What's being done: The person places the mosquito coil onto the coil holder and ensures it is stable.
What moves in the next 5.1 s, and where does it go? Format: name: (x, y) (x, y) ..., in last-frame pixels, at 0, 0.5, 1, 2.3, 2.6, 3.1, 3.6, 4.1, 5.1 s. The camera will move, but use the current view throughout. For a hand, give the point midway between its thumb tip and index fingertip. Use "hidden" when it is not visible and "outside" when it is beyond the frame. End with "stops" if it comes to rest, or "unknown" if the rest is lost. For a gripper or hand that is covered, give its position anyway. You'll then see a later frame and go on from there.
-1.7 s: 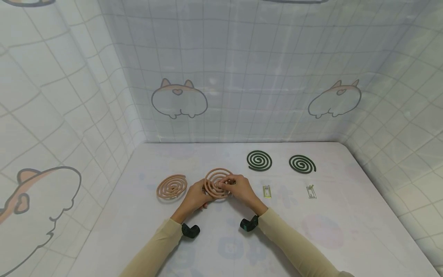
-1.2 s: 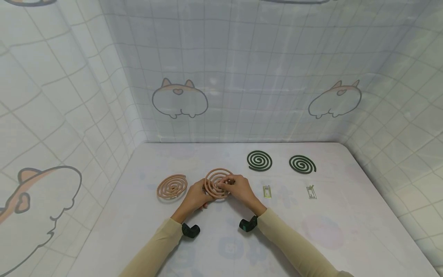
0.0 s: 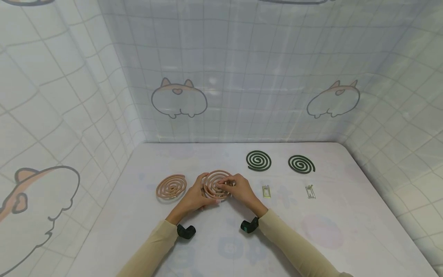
left hand: (207, 187) (207, 187) (207, 187) (206, 188) (205, 188) (202, 189) (208, 188) (217, 191) (242, 195)
right hand: (212, 187) (214, 185) (214, 185) (216, 183) (218, 183) (223, 182) (230, 182) (236, 179) (254, 169)

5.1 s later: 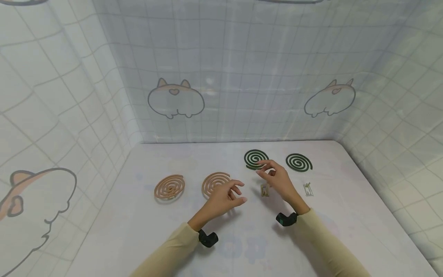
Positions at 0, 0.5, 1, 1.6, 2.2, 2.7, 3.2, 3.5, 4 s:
left hand: (240, 194) (246, 194) (251, 193) (253, 192) (257, 189) (258, 190) stops
right hand: (252, 168) (258, 165) (262, 163) stops

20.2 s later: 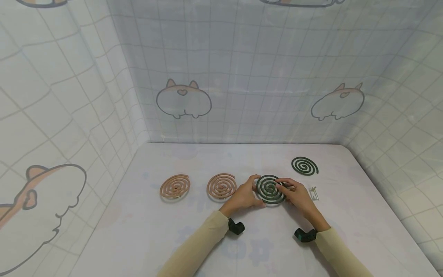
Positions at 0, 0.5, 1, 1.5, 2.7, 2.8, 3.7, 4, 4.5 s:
left hand: (258, 191) (257, 192) (256, 191) (258, 188) (288, 197) (291, 198) (305, 204) (308, 205) (309, 201)
right hand: (271, 185) (272, 183) (275, 183) (279, 181) (297, 178) (298, 178) (312, 173) (315, 171) (317, 170)

